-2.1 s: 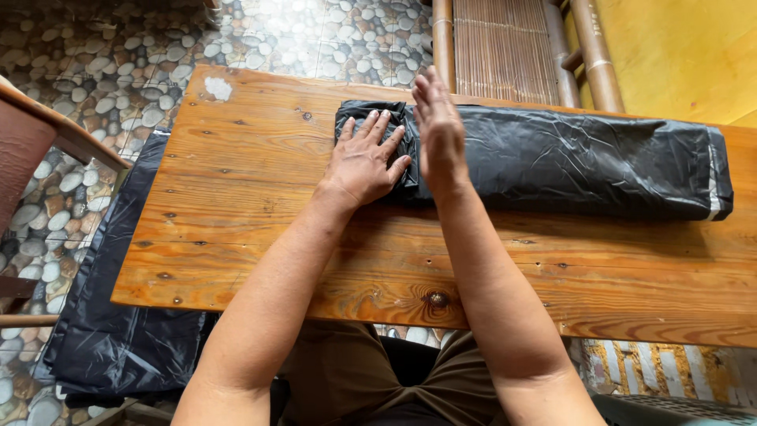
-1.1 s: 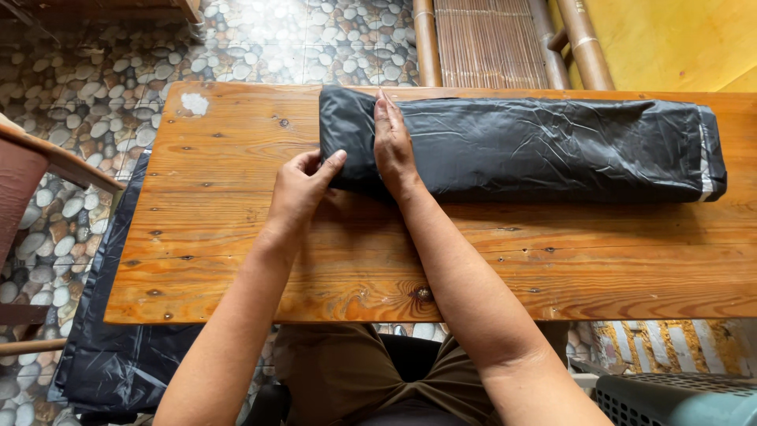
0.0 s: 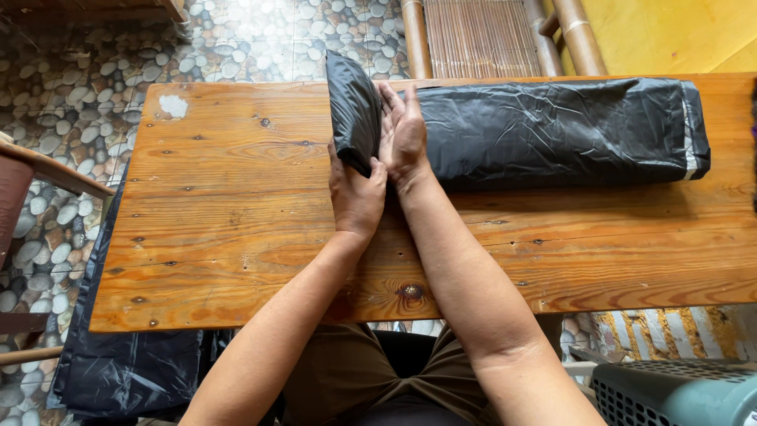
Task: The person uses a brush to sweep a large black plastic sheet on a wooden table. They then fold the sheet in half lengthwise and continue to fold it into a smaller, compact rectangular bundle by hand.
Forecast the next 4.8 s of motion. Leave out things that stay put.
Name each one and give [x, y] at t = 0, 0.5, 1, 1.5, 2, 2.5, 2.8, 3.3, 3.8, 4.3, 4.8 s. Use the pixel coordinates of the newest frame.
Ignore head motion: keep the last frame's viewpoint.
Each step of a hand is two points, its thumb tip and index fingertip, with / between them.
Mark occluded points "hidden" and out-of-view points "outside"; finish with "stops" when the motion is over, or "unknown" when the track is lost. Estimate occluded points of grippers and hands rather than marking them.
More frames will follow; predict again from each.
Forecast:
left hand: [371, 155]/[342, 132] [374, 166]/[343, 127] [397, 170]/[390, 119] [399, 189]/[390, 130] [387, 182]/[393, 137] [387, 180]/[394, 140] [399, 183]/[396, 136] [428, 129]/[422, 104] [409, 119]/[402, 100] [384, 106]/[379, 118] [390, 108]/[372, 114]
right hand: [410, 88]/[382, 81] [393, 137]/[386, 111] [418, 95]/[395, 106] [425, 120]/[425, 105] [427, 127]/[439, 77] [424, 135]/[414, 105] [422, 138]/[416, 107] [426, 137]/[425, 105] [429, 135]/[425, 117] [432, 133]/[429, 115] [415, 136]/[432, 111]

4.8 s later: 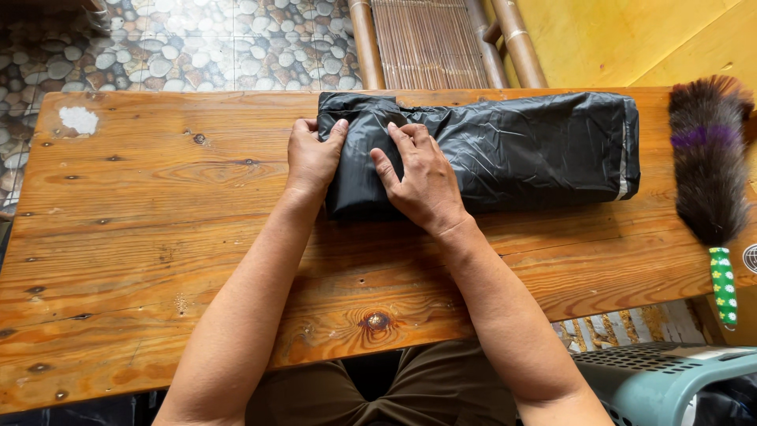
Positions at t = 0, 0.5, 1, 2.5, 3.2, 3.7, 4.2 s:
black plastic sheet: [479, 151] [483, 153] [495, 154] [468, 153] [464, 147] [477, 144] [450, 152]
left hand: [343, 120]/[324, 126] [349, 118]/[325, 85] [407, 152]/[387, 123] [444, 189]/[437, 148] unknown
right hand: [372, 155]/[389, 127] [367, 164]/[385, 133] [421, 147]/[425, 116] [604, 182]/[614, 193] [554, 151]/[558, 157] [551, 146]/[573, 145] [537, 168]/[532, 146]

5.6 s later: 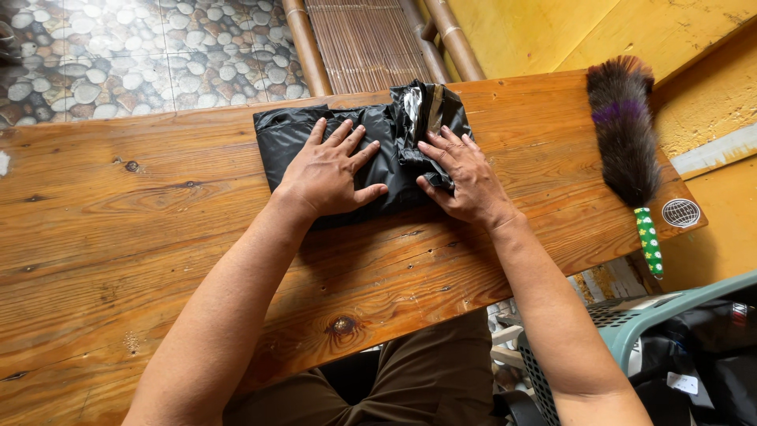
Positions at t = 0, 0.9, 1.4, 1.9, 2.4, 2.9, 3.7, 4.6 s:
black plastic sheet: [378, 156] [408, 149] [396, 150] [393, 150] [391, 150] [387, 149] [381, 134] [359, 151]
left hand: [386, 190]/[377, 145] [390, 188]/[379, 145] [388, 188]/[379, 146] [389, 187]/[380, 146] [389, 188]/[379, 146] [388, 190]/[378, 147] [408, 197]/[432, 167] [408, 159]/[415, 158]
right hand: [418, 182]/[416, 144] [501, 141]/[516, 144] [506, 144]/[508, 135] [490, 157]/[490, 144] [498, 144]/[471, 126] [478, 151]/[519, 115] [475, 144]/[495, 132] [443, 123]/[457, 88]

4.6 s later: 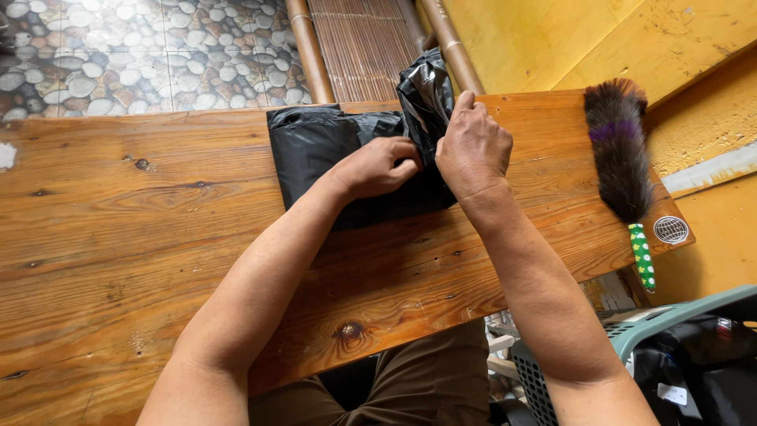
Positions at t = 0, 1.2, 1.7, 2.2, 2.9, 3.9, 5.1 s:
black plastic sheet: [369, 160] [360, 169] [361, 165] [358, 162] [360, 164] [369, 156] [319, 156]
left hand: [417, 170]/[423, 168] [392, 118]/[380, 115] [376, 94]/[368, 101] [374, 117]/[362, 77] [370, 141]/[360, 117] [372, 151]/[356, 123] [296, 108]/[267, 105]
right hand: [452, 137]/[467, 103] [373, 224]/[386, 155] [346, 231]/[364, 170] [347, 226]/[363, 175] [346, 228]/[367, 156] [397, 169]/[408, 167] [311, 231]/[322, 167]

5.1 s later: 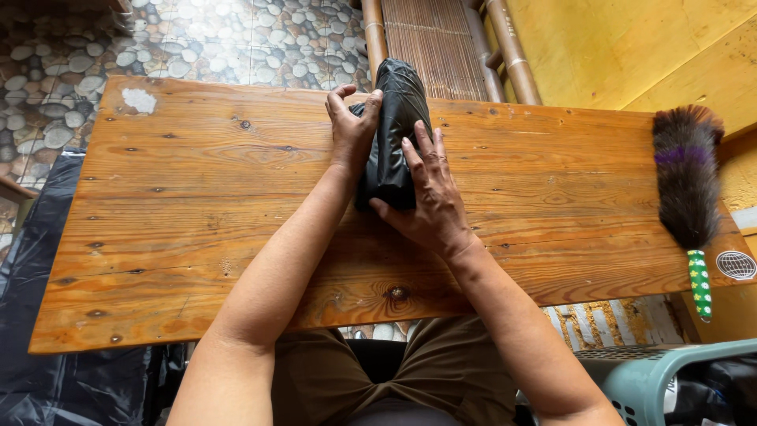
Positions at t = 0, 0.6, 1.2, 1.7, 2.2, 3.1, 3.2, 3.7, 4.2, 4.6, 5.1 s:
black plastic sheet: [394, 136] [384, 141] [417, 142] [435, 153] [445, 157] [473, 172] [472, 171] [449, 172] [435, 178] [437, 178] [430, 187]
left hand: [378, 93]/[352, 89] [376, 101]/[357, 121] [400, 118]/[390, 112] [425, 124]/[394, 137] [441, 172]/[395, 132] [419, 206]/[384, 120] [400, 207]/[362, 161] [398, 187]/[390, 168] [380, 173]/[383, 150] [401, 190]/[376, 177] [394, 192]/[344, 134]
right hand: [378, 200]/[400, 141] [395, 209]/[385, 161] [418, 161]/[444, 127] [421, 175]/[456, 165] [432, 186]/[452, 153] [496, 191]/[507, 144] [489, 191]/[506, 159] [468, 194]/[480, 174] [457, 201]/[468, 175] [460, 199]/[468, 183] [455, 206]/[466, 185]

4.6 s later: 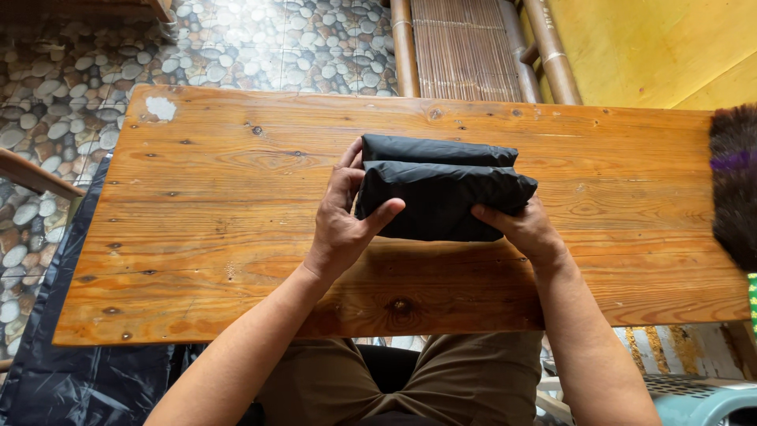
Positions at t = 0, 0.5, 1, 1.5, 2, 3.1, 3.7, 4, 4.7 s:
black plastic sheet: [444, 189] [437, 198] [434, 206] [438, 202] [440, 207] [438, 226] [438, 200] [443, 196] [444, 181]
left hand: [401, 203]/[376, 188] [394, 204]/[345, 144] [395, 211]/[363, 171] [415, 225]/[368, 131] [427, 237]/[403, 171] [434, 237]/[409, 196] [416, 239]/[406, 145] [435, 216]/[423, 155] [431, 206]/[407, 160]
right hand: [471, 210]/[479, 193] [465, 218]/[478, 196] [469, 216]/[480, 170] [478, 208]/[493, 179] [472, 227]/[479, 176] [463, 254]/[476, 152] [454, 230]/[467, 177] [454, 237]/[466, 164] [461, 218]/[494, 166]

